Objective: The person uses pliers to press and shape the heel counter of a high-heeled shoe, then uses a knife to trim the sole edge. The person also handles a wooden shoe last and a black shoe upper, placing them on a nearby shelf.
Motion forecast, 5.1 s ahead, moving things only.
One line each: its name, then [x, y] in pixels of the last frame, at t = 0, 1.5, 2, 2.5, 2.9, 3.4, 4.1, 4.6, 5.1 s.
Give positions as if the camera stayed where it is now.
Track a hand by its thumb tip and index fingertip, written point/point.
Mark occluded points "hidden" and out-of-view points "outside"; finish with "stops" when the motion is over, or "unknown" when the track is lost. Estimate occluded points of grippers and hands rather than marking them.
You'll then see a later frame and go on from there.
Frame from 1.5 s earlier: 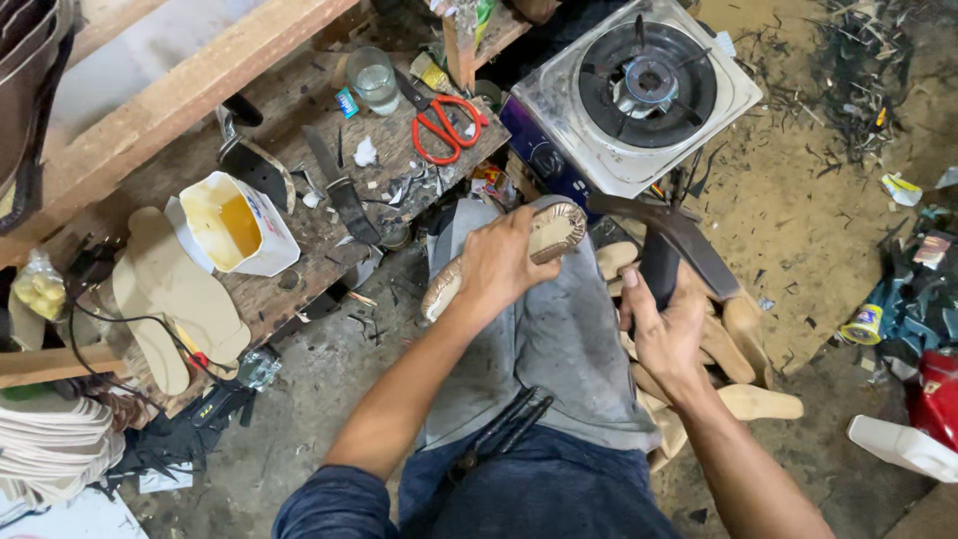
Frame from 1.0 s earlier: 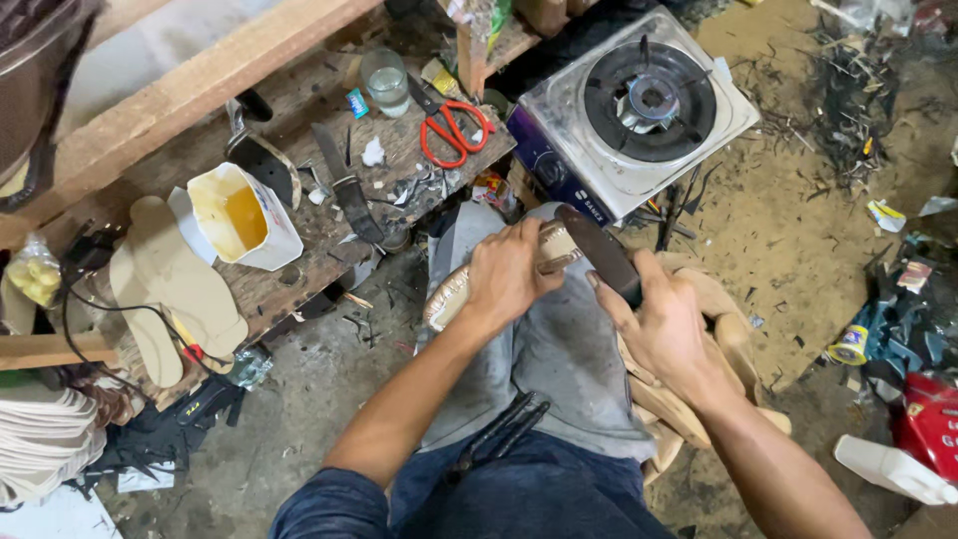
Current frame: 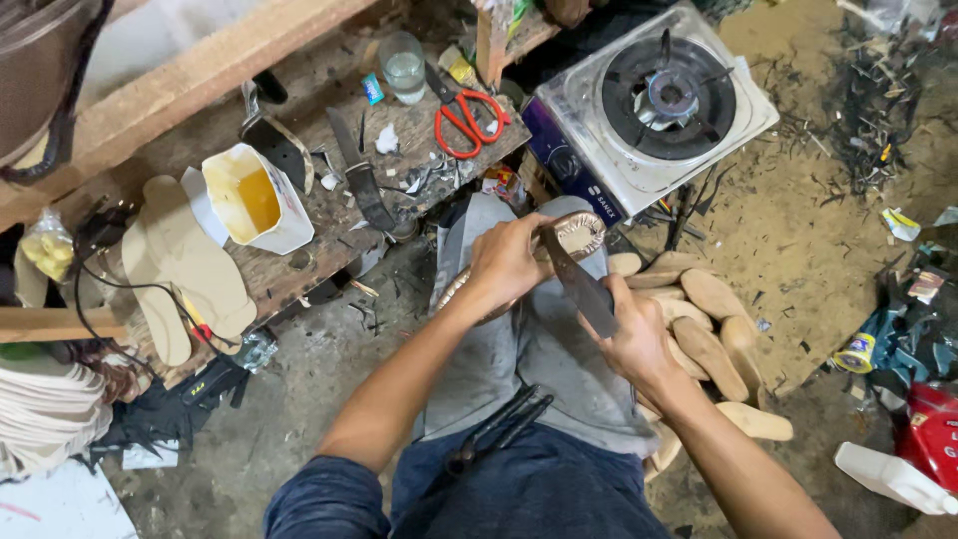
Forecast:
bronze shoe on a wooden last: [536, 252] [539, 285] [583, 255] [513, 285] [542, 293] [468, 222] [481, 234] [417, 202] [419, 252]
black-handled cobbler's hammer: [584, 284] [675, 330] [592, 447] [601, 443] stops
black pincer pliers: [498, 428] [498, 428] [498, 428] [498, 428] [498, 428] [489, 457] [534, 355] [500, 307] [632, 173]
left hand: [563, 272]/[552, 225] outside [585, 302]/[586, 212] [534, 307]/[512, 239] [482, 290]/[432, 239] [479, 217]/[460, 179] [502, 240]/[482, 194] [419, 186]/[403, 174] [429, 242]/[408, 226]
right hand: [585, 312]/[603, 291] [633, 346]/[618, 363] [616, 392]/[624, 389] [522, 359]/[555, 285] [632, 304]/[602, 285] [511, 460]/[503, 437] [533, 343]/[522, 340] [494, 314]/[504, 303] [622, 194]/[640, 179]

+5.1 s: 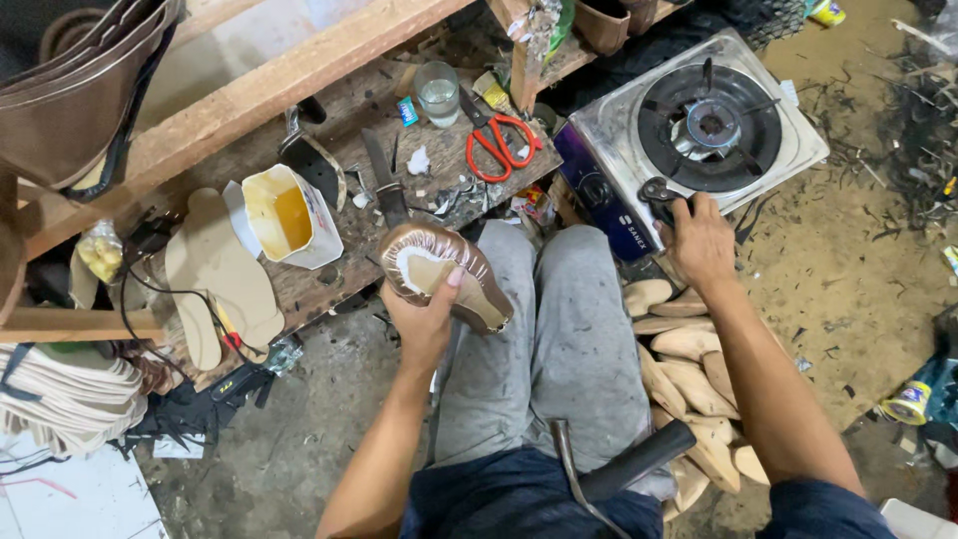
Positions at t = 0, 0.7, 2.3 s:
left hand: [455, 271]/[434, 253] [466, 276]/[451, 246] [474, 300]/[482, 289]
right hand: [655, 225]/[675, 211] [645, 237]/[653, 222] [479, 214]/[471, 204]

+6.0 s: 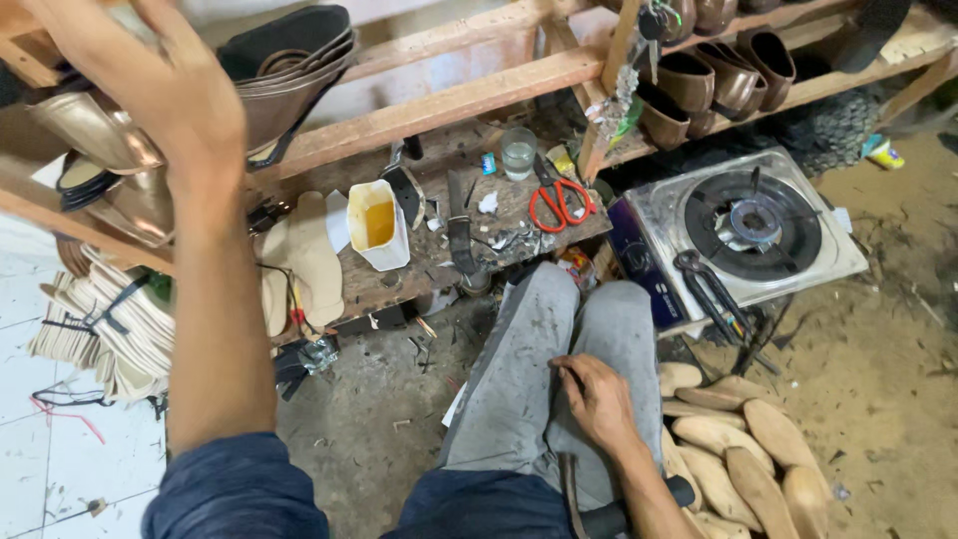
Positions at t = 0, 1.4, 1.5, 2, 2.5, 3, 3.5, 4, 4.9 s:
wooden shoe last marked 8: hidden [682, 494] [682, 494] [682, 494] [679, 514] [743, 495] [626, 439] [547, 324] [544, 330]
plain wooden shoe last: hidden [660, 457] [659, 451] [712, 438] [705, 415] [705, 415] hidden hidden hidden
stack of bronze shoe uppers: [97, 127] [97, 127] [97, 127] [97, 127] [97, 127] [97, 127] [97, 127] [97, 127] [124, 107]
right hand: [565, 371]/[558, 364] [663, 497]/[691, 483] [661, 487]/[691, 467] [714, 486]/[728, 474] [708, 500]/[691, 507] outside/[692, 522] [649, 413]/[653, 385] [588, 381]/[582, 328] [586, 360]/[597, 331]

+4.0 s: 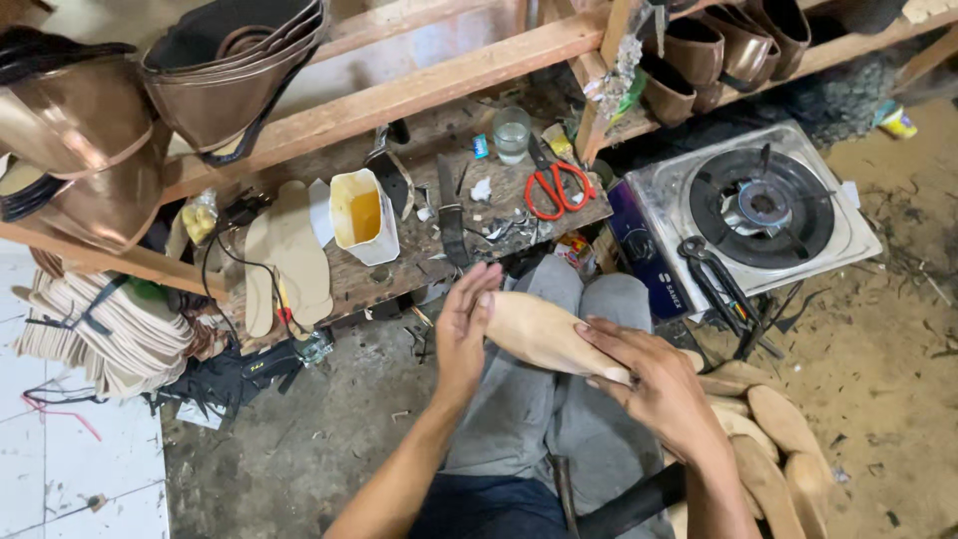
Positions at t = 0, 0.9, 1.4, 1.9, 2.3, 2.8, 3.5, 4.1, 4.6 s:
wooden shoe last marked 8: [551, 337] [548, 344] [540, 352] [552, 345] [542, 345] [547, 345] [582, 353] stops
stack of bronze shoe uppers: [78, 105] [78, 102] [63, 95] [37, 103] [313, 142] [479, 6] [511, 103] stops
stack of black-edged insoles: [52, 52] [36, 51] outside [40, 112] [320, 167] outside [516, 71] [486, 149] [395, 43]
left hand: [493, 307]/[486, 271] [78, 118]/outside [82, 88]/outside [120, 199]/[65, 154] [355, 276]/[349, 250] [510, 52]/outside [506, 156]/[497, 102] [534, 245]/[466, 171] [404, 31]/outside
right hand: [592, 384]/[586, 329] [589, 360]/[601, 330] [582, 359]/[592, 329] [589, 360]/[601, 329] [588, 362]/[600, 330] [584, 358]/[599, 330] [594, 344]/[614, 291] [522, 338]/[545, 262] [597, 341]/[605, 294]

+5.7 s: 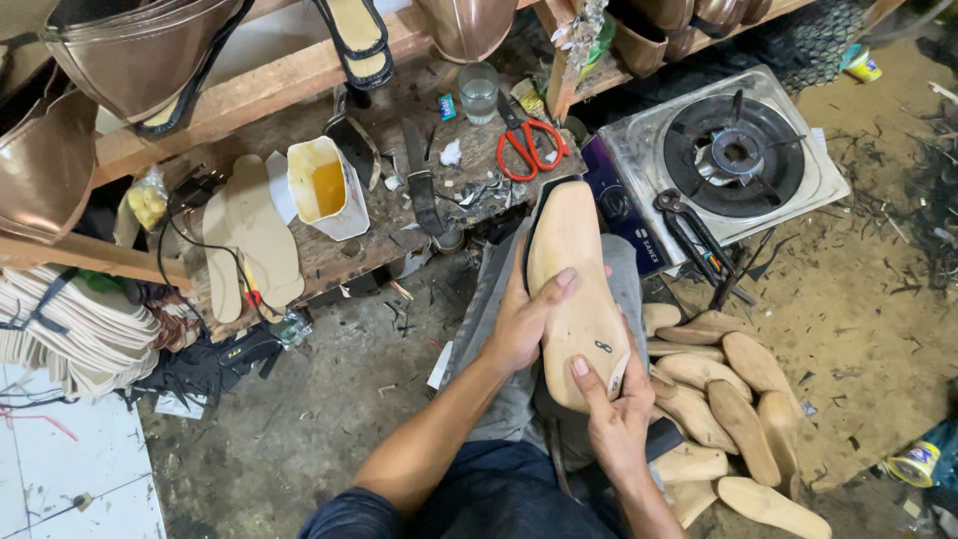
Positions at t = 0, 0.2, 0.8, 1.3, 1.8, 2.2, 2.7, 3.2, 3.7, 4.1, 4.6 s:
wooden shoe last marked 8: [578, 296] [560, 278] [554, 235] [551, 232] [550, 253] [553, 277] [574, 246] [605, 277] [587, 263] [549, 245] [533, 210]
single black-edged insole: [533, 255] [517, 219] hidden hidden [510, 211] [519, 215] [521, 210] [587, 262] [583, 259] [557, 253] [553, 256]
left hand: [543, 266]/[562, 234] [540, 228]/[572, 214] [504, 175]/[563, 167] [499, 176]/[557, 167] [492, 204]/[566, 188] [491, 226]/[582, 211] [559, 270]/[580, 198] [591, 277]/[643, 266] [587, 244]/[604, 228] [555, 270]/[555, 263] [549, 272]/[548, 265]
right hand: [576, 361]/[610, 313] [598, 355]/[607, 296] [575, 339]/[598, 295] [567, 344]/[589, 293] [576, 380]/[571, 322] [576, 401]/[578, 331] [595, 378]/[565, 320] [646, 315]/[672, 283] [603, 321]/[574, 265] [613, 302]/[579, 268] [657, 194]/[682, 185]

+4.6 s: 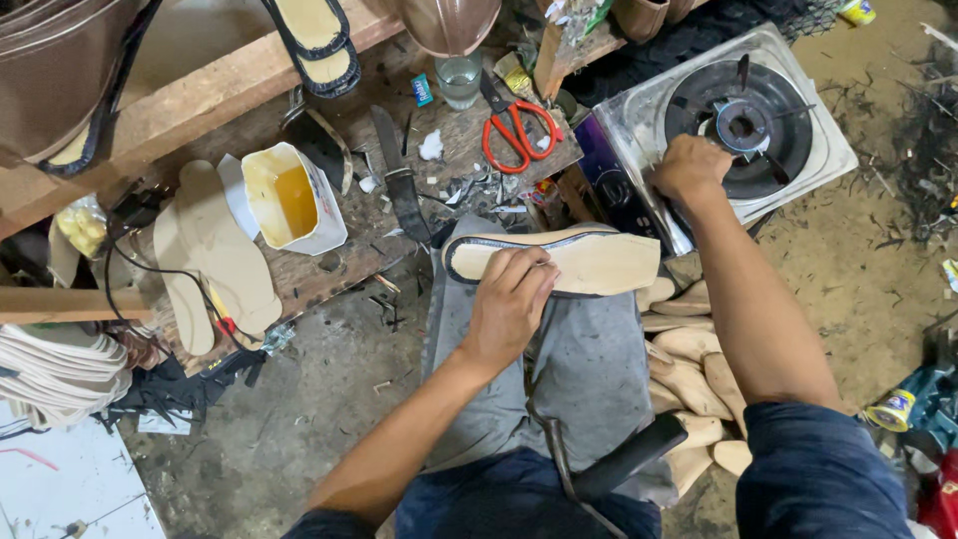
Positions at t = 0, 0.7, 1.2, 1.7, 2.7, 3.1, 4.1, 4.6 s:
black-handled cobbler's hammer: [614, 466] [614, 466] [614, 466] [608, 457] [692, 344] [660, 328] [635, 511] [635, 511]
wooden shoe last marked 8: [557, 258] [567, 259] [597, 267] [596, 272] [602, 270] [602, 267] [594, 192] [591, 213]
single black-edged insole: [557, 264] [567, 265] [594, 264] [597, 269] [603, 264] [601, 260] hidden hidden
left hand: [554, 280]/[552, 274] [563, 278]/[563, 269] [580, 282]/[585, 269] [590, 281]/[591, 271] [602, 282]/[598, 217] [604, 287]/[593, 209] [572, 202]/[614, 181] [566, 256]/[611, 221]
right hand: [653, 169]/[678, 157] [623, 226]/[623, 222] [595, 294]/[604, 249] [642, 478]/[631, 437] [646, 339]/[639, 339] [629, 329]/[628, 327] [641, 382]/[633, 380] [616, 387]/[610, 336]

